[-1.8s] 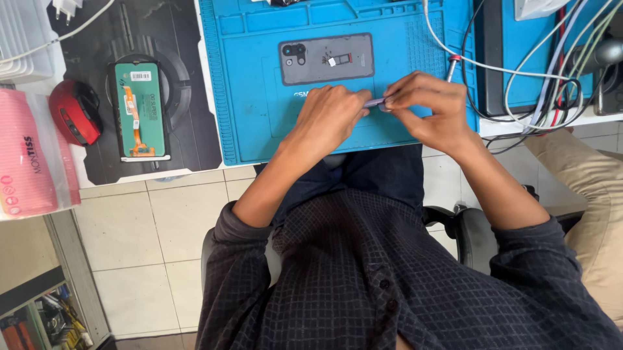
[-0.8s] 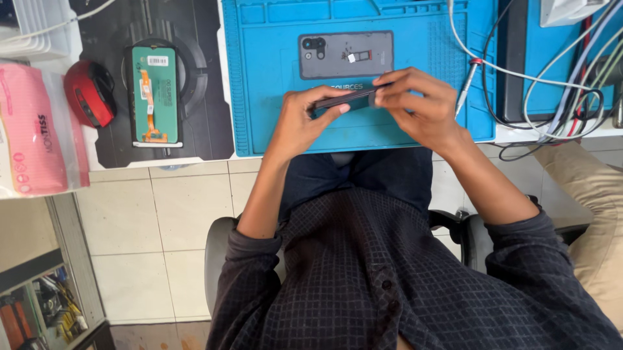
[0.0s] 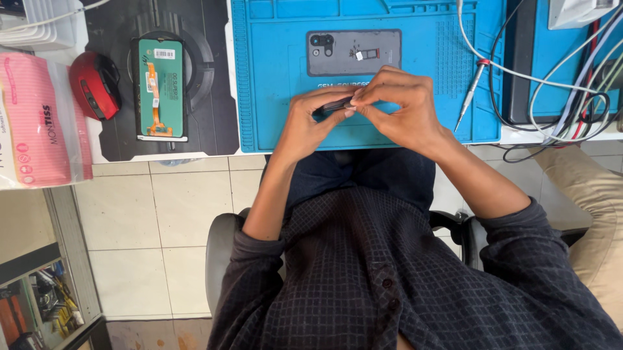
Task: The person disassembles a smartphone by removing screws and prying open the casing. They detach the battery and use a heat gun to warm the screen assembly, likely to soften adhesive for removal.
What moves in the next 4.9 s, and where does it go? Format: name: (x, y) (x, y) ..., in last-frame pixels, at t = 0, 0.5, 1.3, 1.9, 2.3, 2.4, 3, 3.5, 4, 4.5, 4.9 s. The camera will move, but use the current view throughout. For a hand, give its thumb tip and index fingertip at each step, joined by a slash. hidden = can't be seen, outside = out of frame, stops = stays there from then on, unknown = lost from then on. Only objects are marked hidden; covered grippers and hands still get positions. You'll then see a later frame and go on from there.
opened smartphone body: (343, 104) (358, 99) (389, 98) (394, 99) (394, 95) (395, 92) (397, 88) (403, 89) (392, 85) (397, 78) (389, 87)
small metal pry pick: (350, 105) (364, 108) (412, 99) (412, 93) (409, 93) (410, 92) (413, 92) (414, 93) (417, 80) (415, 86) (400, 90)
left hand: (352, 111)/(354, 93) (360, 108)/(360, 88) (404, 106)/(402, 82) (401, 100)/(402, 68) (400, 103)/(403, 73) (399, 100)/(403, 72) (403, 99)/(408, 71) (405, 100)/(417, 70) (409, 94)/(407, 65) (409, 88)/(399, 75) (404, 94)/(399, 81)
right hand: (358, 105)/(359, 102) (365, 105)/(371, 106) (410, 98)/(428, 102) (414, 98)/(424, 92) (412, 98)/(423, 91) (413, 96)/(424, 90) (416, 92)/(426, 90) (418, 94)/(425, 94) (423, 87)/(424, 84) (415, 82)/(424, 81) (402, 90)/(410, 89)

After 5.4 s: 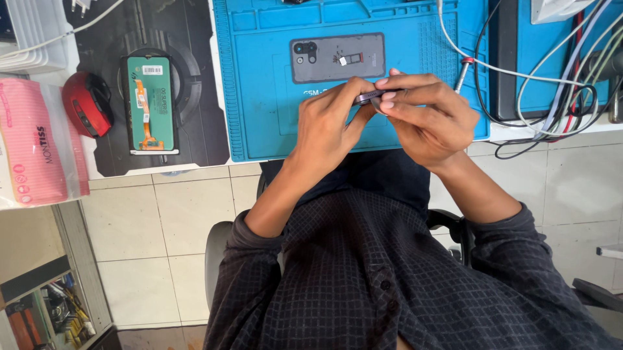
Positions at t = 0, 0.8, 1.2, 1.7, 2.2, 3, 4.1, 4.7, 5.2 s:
opened smartphone body: (370, 96) (350, 115) (351, 112) (356, 112) (353, 115) (347, 117) (344, 110) (342, 110) (345, 100)
small metal pry pick: (378, 103) (405, 106) (401, 105) (399, 110) (393, 115) (362, 121) (312, 119) (307, 114) (368, 100)
left hand: (377, 105)/(369, 90) (383, 114)/(382, 103) (378, 117)/(365, 109) (380, 118)/(372, 106) (342, 127)/(344, 114) (343, 126)/(342, 114) (319, 123)/(321, 109) (323, 123)/(317, 109) (355, 108)/(348, 83)
right hand: (375, 102)/(384, 102) (407, 107)/(417, 113) (404, 106)/(413, 112) (404, 109)/(400, 110) (395, 114)/(397, 116) (361, 120)/(364, 119) (316, 130)/(313, 123) (313, 114)/(310, 109) (362, 98)/(375, 106)

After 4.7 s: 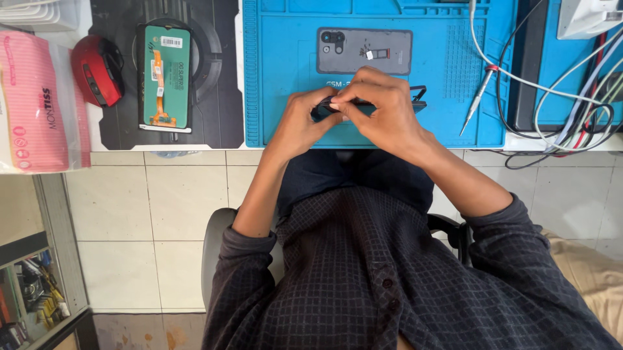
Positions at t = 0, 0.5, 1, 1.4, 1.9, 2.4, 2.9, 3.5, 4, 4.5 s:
opened smartphone body: (368, 104) (380, 93) (408, 89) (402, 92) (398, 89) (399, 91) (407, 87) (402, 90) (406, 90) (404, 86)
small metal pry pick: (333, 104) (403, 96) (423, 97) (420, 92) (421, 90) (426, 89) (430, 88) stops
left hand: (346, 115)/(342, 101) (388, 102)/(386, 76) (414, 96)/(424, 65) (411, 94)/(418, 65) (412, 93)/(413, 72) (418, 92)/(415, 74) (422, 96)/(420, 75) (420, 96)/(414, 80) (422, 96)/(419, 82) (422, 99)/(425, 61)
right hand: (339, 106)/(337, 99) (397, 93)/(410, 102) (417, 100)/(429, 109) (419, 97)/(435, 103) (420, 95)/(438, 100) (420, 91)/(441, 98) (438, 86)/(448, 94) (431, 96)/(448, 102) (443, 91)/(452, 101) (430, 90)/(443, 93)

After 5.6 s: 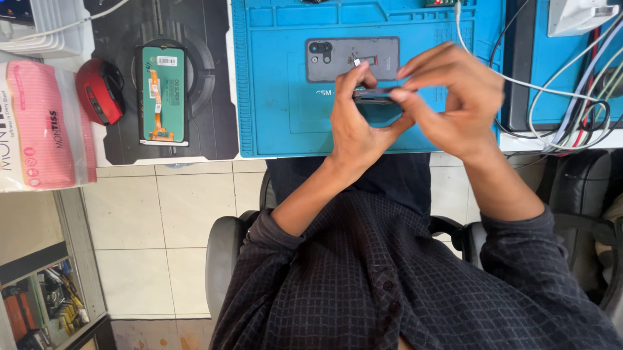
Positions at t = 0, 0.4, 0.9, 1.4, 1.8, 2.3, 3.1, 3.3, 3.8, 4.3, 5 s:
opened smartphone body: (375, 97) (357, 85) (363, 85) (365, 104) (366, 108) (368, 109) (373, 109) (372, 109) (371, 109) (374, 109) (380, 111)
black motherboard cover plate: hidden hidden (335, 75) (334, 103) (336, 109) (335, 112) (342, 115) stops
left hand: (411, 109)/(357, 65) (372, 83)/(328, 35) (365, 99)/(326, 29) (354, 134)/(321, 57) (349, 138)/(329, 86) (349, 141)/(327, 89) (344, 141)/(328, 81) (344, 142)/(328, 85) (346, 143)/(328, 83) (348, 103)/(355, 97) (360, 108)/(356, 110)
right hand: (397, 88)/(414, 80) (409, 82)/(392, 53) (391, 126)/(380, 68) (385, 134)/(387, 72) (386, 134)/(387, 76) (387, 137)/(387, 77) (392, 140)/(392, 74) (393, 140)/(392, 74) (394, 140)/(389, 74) (396, 136)/(395, 72) (396, 138)/(396, 75)

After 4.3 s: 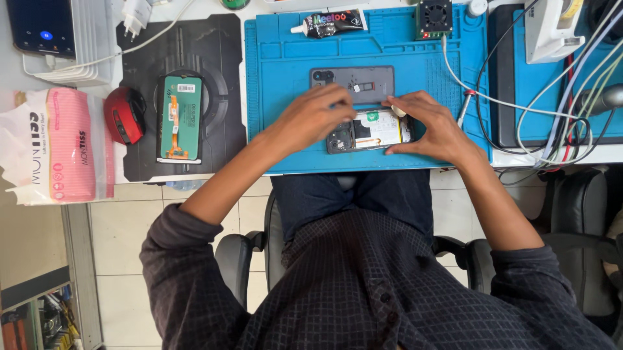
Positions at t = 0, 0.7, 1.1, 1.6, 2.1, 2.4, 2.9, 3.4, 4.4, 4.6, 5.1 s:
black motherboard cover plate: (340, 139) (340, 139) (340, 139) (340, 139) (340, 139) (342, 134) (341, 134) (340, 133) (340, 134) (336, 134) (323, 126)
left hand: (347, 125)/(353, 120) (357, 130)/(354, 132) (355, 129)/(366, 131) (334, 100)/(346, 86) (323, 123)/(334, 110) (330, 132)/(333, 114) (336, 134)/(334, 112) (324, 158)/(334, 115) (324, 158)/(327, 116) (317, 157)/(321, 117) (313, 153)/(332, 97)

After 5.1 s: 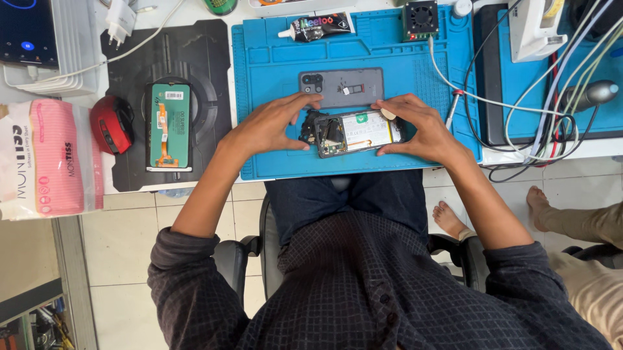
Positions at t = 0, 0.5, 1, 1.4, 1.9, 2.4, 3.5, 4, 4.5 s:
black motherboard cover plate: (314, 127) (299, 90) (313, 84) (314, 81) (318, 90) stops
left hand: (305, 155)/(321, 98) (288, 101)/(292, 88) (308, 66)/(306, 66) (322, 84)/(314, 70) (313, 101)/(314, 89) (337, 150)/(336, 145) (344, 164)/(335, 153) (344, 167)/(335, 151) (340, 162)/(335, 152)

